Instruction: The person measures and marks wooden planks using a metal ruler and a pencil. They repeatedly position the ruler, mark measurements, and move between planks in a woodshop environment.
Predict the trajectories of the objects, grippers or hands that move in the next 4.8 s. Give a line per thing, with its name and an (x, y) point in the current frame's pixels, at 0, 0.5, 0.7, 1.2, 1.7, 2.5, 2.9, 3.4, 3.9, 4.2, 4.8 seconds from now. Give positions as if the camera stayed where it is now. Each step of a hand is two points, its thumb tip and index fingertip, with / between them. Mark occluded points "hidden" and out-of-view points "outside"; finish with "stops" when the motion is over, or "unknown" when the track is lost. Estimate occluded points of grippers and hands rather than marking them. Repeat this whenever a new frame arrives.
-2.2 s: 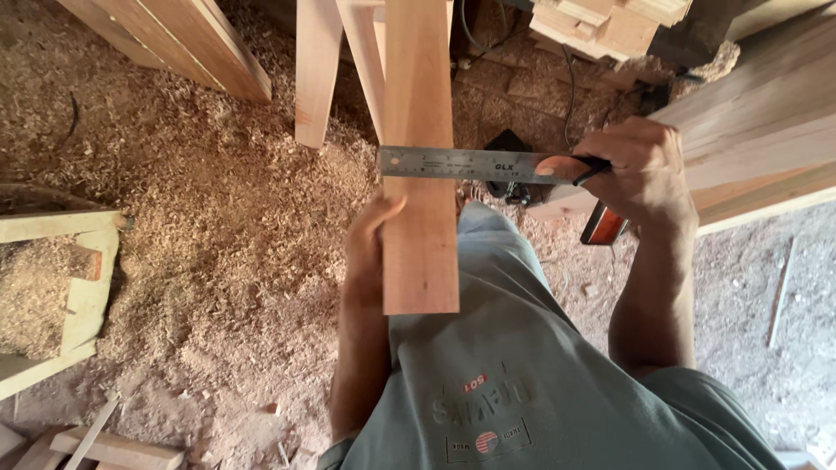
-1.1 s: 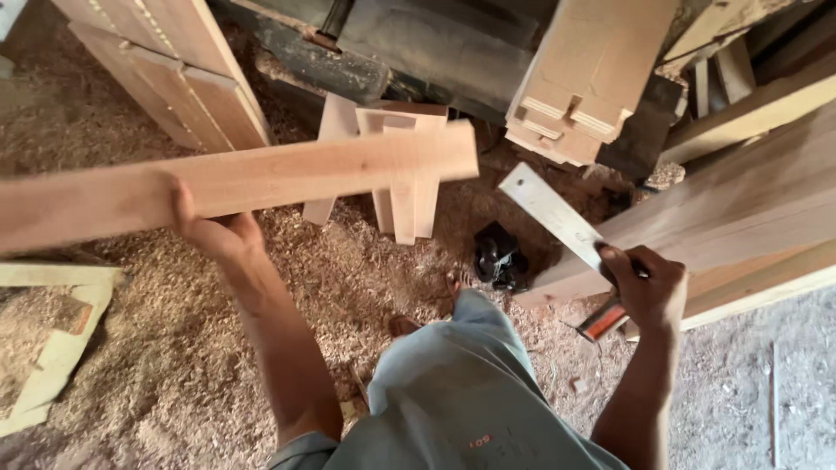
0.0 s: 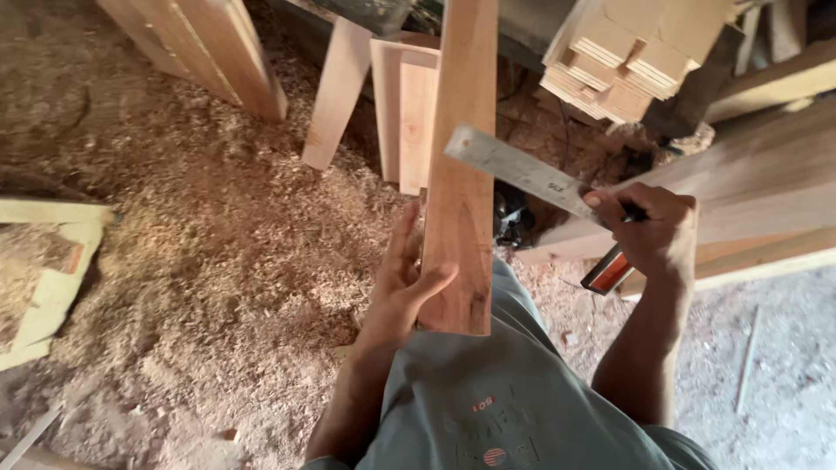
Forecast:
short wooden plank: (462, 144) (476, 163) (474, 164) (479, 169) (475, 171) (471, 167) (469, 169) (462, 171) (462, 180) (458, 165) (455, 173)
metal try square with orange handle: (554, 187) (554, 227) (550, 223) (546, 220) (544, 219) (540, 218) (540, 220) (535, 220) (563, 197) (555, 205) (538, 218)
black pen: (632, 210) (638, 235) (633, 227) (626, 221) (622, 218) (620, 219) (620, 220) (615, 222) (645, 212) (641, 213) (622, 214)
left hand: (445, 268)/(413, 206) (457, 261)/(440, 217) (455, 261)/(436, 217) (455, 262)/(438, 214) (452, 261)/(434, 218) (445, 264)/(429, 221) (442, 265)/(427, 222) (424, 257)/(421, 221) (431, 259)/(468, 243) (443, 272)/(421, 227) (439, 274)/(417, 226)
right hand: (592, 198)/(608, 198) (590, 230)/(630, 234) (588, 224)/(633, 232) (582, 224)/(620, 229) (577, 223)/(615, 221) (576, 223)/(616, 224) (575, 225)/(616, 226) (572, 223)/(619, 232) (593, 208)/(617, 202) (593, 206)/(622, 209) (570, 219)/(608, 210)

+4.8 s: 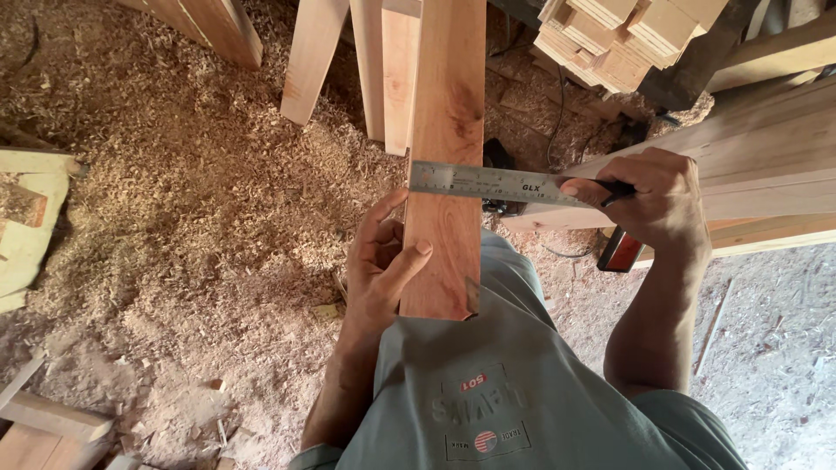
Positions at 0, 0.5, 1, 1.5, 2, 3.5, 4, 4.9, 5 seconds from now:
short wooden plank: (447, 137) (459, 151) (466, 148) (469, 149) (469, 159) (435, 175) (446, 174) (471, 179) (471, 179)
metal try square with orange handle: (530, 188) (528, 198) (529, 200) (530, 200) (530, 204) (530, 219) (534, 220) stops
black pen: (617, 188) (613, 201) (615, 203) (618, 202) (614, 202) (604, 211) (608, 210) (604, 218) (604, 218)
left hand: (425, 245)/(405, 192) (425, 251)/(404, 198) (423, 252)/(403, 198) (425, 255)/(405, 199) (426, 260)/(405, 202) (431, 273)/(413, 221) (433, 277)/(414, 222) (429, 285)/(411, 228) (429, 285)/(411, 228)
right hand: (563, 190)/(602, 183) (566, 203)/(598, 200) (567, 207)/(606, 203) (573, 208)/(608, 204) (567, 207)/(600, 208) (560, 221)/(585, 230) stops

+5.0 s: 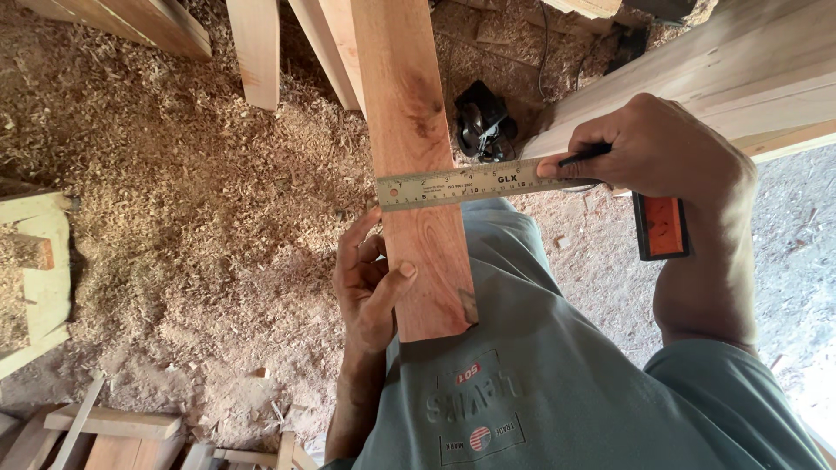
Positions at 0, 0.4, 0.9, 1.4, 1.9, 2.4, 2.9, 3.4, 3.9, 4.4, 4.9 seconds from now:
short wooden plank: (411, 150) (410, 149) (405, 140) (280, 208) (306, 229) (346, 147) (300, 15) (279, 88) hidden hidden hidden
metal try square with orange handle: (507, 179) (505, 178) (504, 172) (481, 122) (471, 117) (572, 152) (544, 130) (385, 119) (376, 346) outside outside
black pen: (585, 154) (582, 154) (581, 149) (561, 106) (531, 112) (629, 166) (601, 131) (416, 98) (391, 315) (521, 469) outside
left hand: (405, 267)/(374, 210) (404, 265)/(372, 207) (407, 266)/(380, 199) (264, 378)/(255, 314) (315, 283)/(318, 271) (333, 140)/(356, 144) (342, 69)/(354, 70) (406, 206)/(403, 200) (469, 305)/(464, 297) (531, 411)/(522, 407) outside
right hand: (543, 171)/(572, 169) (545, 170)/(569, 169) (538, 164)/(571, 171) (517, 120)/(534, 125) (498, 118)/(528, 110) (601, 166)/(618, 176) (570, 130)/(593, 137) (406, 122)/(414, 100) (402, 330)/(396, 310) outside/(530, 461) outside

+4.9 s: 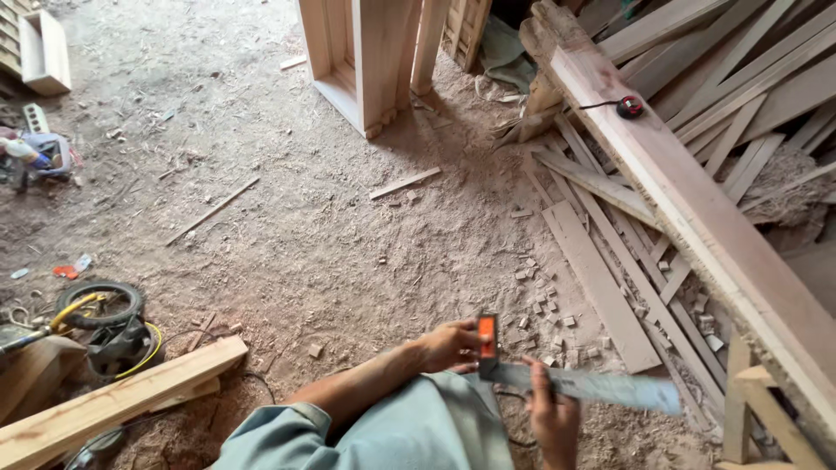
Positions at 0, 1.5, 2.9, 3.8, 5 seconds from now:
metal try square with orange handle: (562, 383) (635, 205) (640, 226) (666, 262) (665, 268)
black pen: (550, 389) hidden (731, 304) (716, 338) (700, 342)
left hand: (484, 344)/(491, 338) (580, 200)/(571, 204) (616, 198)/(607, 196) (647, 226)/(631, 202) (646, 227)/(637, 203)
right hand: (537, 372)/(523, 367) (688, 164)/(685, 177) (720, 283)/(715, 290) (710, 319)/(698, 322) (688, 335)/(712, 330)

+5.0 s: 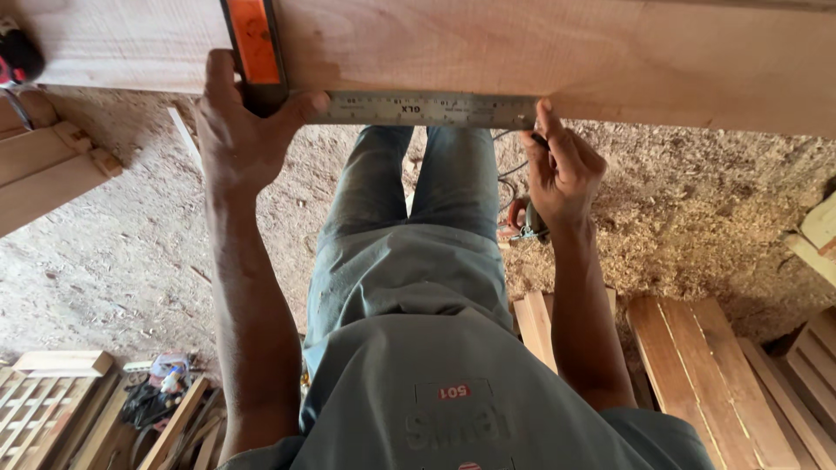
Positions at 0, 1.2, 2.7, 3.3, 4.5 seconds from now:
black pen: (541, 141) (543, 143) (586, 99) (550, 100) (659, 104)
right hand: (524, 129)/(544, 99) (530, 133)/(546, 107) (528, 93)/(524, 92) (498, 91)/(498, 95) (602, 87)/(590, 96)

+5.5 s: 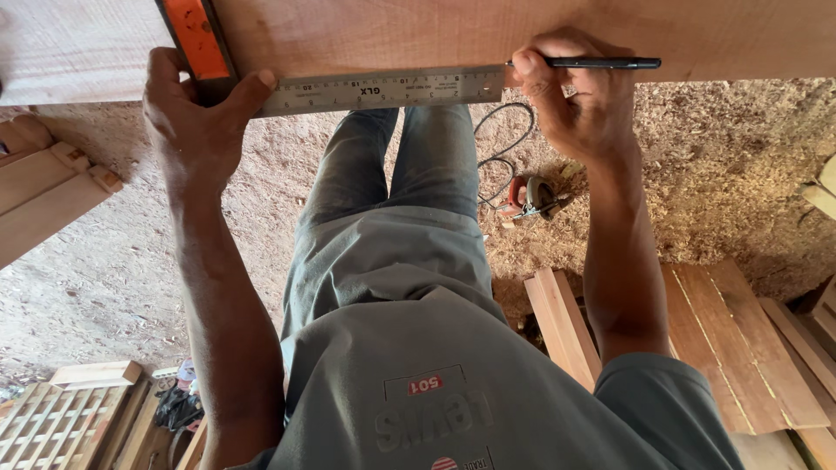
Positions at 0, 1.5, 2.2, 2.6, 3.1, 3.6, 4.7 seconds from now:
metal try square with orange handle: (368, 91) (365, 92) (366, 91) (366, 88) (369, 81) (374, 85) (374, 13)
black pen: (585, 63) (569, 64) (565, 65) (562, 61) (583, 68) (539, 119) (556, 2)
left hand: (262, 79)/(211, 68) (259, 77)/(209, 75) (260, 79)/(210, 72) (261, 76)/(210, 69) (266, 68)/(210, 58) (271, 68)/(221, 59) (282, 6)/outside
right hand: (529, 52)/(527, 54) (511, 57)/(506, 58) (508, 61)/(502, 60) (506, 60)/(499, 56) (554, 43)/(545, 31) (498, 91)/(511, 83) (508, 31)/outside

